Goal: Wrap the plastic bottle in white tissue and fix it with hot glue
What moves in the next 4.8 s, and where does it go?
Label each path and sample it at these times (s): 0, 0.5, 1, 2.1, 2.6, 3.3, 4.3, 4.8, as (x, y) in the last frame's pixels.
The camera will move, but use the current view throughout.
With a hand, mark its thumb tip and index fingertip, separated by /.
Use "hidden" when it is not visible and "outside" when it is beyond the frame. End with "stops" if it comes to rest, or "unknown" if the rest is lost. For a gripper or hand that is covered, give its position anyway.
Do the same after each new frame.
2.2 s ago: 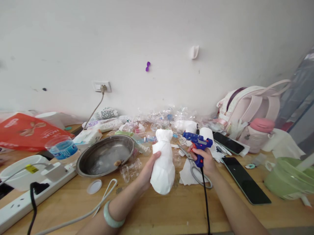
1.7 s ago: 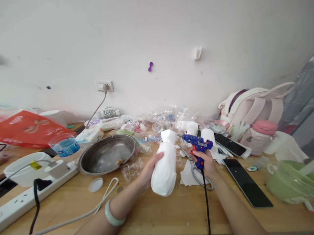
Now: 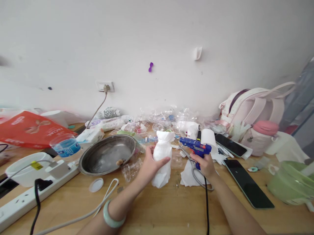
left hand: (168, 156)/(157, 148) (168, 156)/(157, 148) (168, 155)/(156, 148) (162, 152)/(166, 150) (164, 154)/(166, 153) (164, 154)/(165, 153) (160, 152)/(169, 156) (164, 152)/(165, 150)
right hand: (191, 153)/(193, 155) (189, 154)/(189, 153) (189, 155)/(189, 152) (191, 154)/(189, 153) (192, 154)/(190, 152) (190, 155)/(188, 154) stops

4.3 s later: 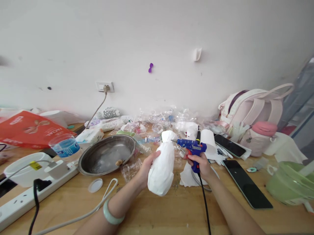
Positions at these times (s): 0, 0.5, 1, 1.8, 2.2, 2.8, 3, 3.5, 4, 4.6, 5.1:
left hand: (160, 153)/(168, 157) (163, 152)/(164, 150) (165, 152)/(164, 151) (163, 151)/(162, 149) (163, 153)/(164, 150) (162, 152)/(165, 151) (162, 152)/(165, 152) (164, 154)/(165, 152) (164, 154)/(167, 153) (163, 153)/(166, 154) (161, 152)/(168, 156)

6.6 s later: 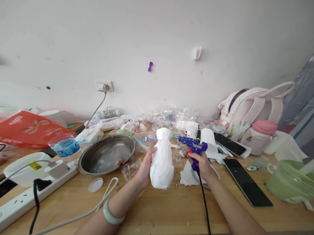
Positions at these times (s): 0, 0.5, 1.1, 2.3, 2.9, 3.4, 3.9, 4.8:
bottle wrapped in white tissue: (162, 160) (161, 158) (163, 160) (157, 154) (157, 155) (156, 153) (159, 156) (163, 162)
blue hot glue gun: (194, 146) (194, 146) (194, 147) (189, 152) (190, 152) (193, 149) (193, 148) (190, 150)
left hand: (157, 148)/(166, 150) (160, 148)/(156, 146) (164, 151)/(157, 146) (164, 152)/(150, 142) (163, 151)/(150, 142) (162, 149)/(148, 143) (157, 145)/(153, 145) (164, 151)/(160, 148)
right hand: (188, 153)/(187, 152) (188, 154)/(186, 153) (187, 155)/(186, 154) (184, 160)/(185, 157) (185, 159)/(185, 157) (187, 157)/(186, 156) (188, 158)/(186, 156) (185, 160)/(184, 160)

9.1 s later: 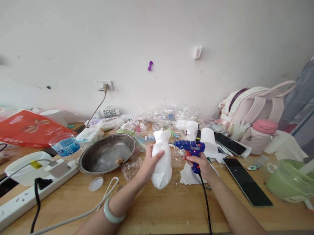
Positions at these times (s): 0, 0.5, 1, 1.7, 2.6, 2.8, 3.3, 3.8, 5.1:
bottle wrapped in white tissue: (161, 160) (163, 163) (163, 163) (158, 149) (150, 140) (150, 140) (160, 153) (163, 153) hidden
blue hot glue gun: (192, 147) (190, 148) (190, 148) (195, 144) (185, 153) (186, 152) (196, 145) (189, 150) (188, 151)
left hand: (163, 149)/(158, 147) (163, 149)/(162, 150) (160, 148)/(162, 151) (156, 146)/(157, 143) (155, 145)/(147, 138) (153, 145)/(147, 139) (164, 151)/(157, 143) (169, 158)/(158, 143) unknown
right hand: (186, 157)/(185, 155) (185, 158)/(183, 156) (186, 158)/(184, 157) (190, 154)/(188, 153) (182, 163)/(183, 164) (183, 162)/(181, 161) (193, 156)/(191, 154) (184, 159)/(183, 158) (183, 159)/(183, 157)

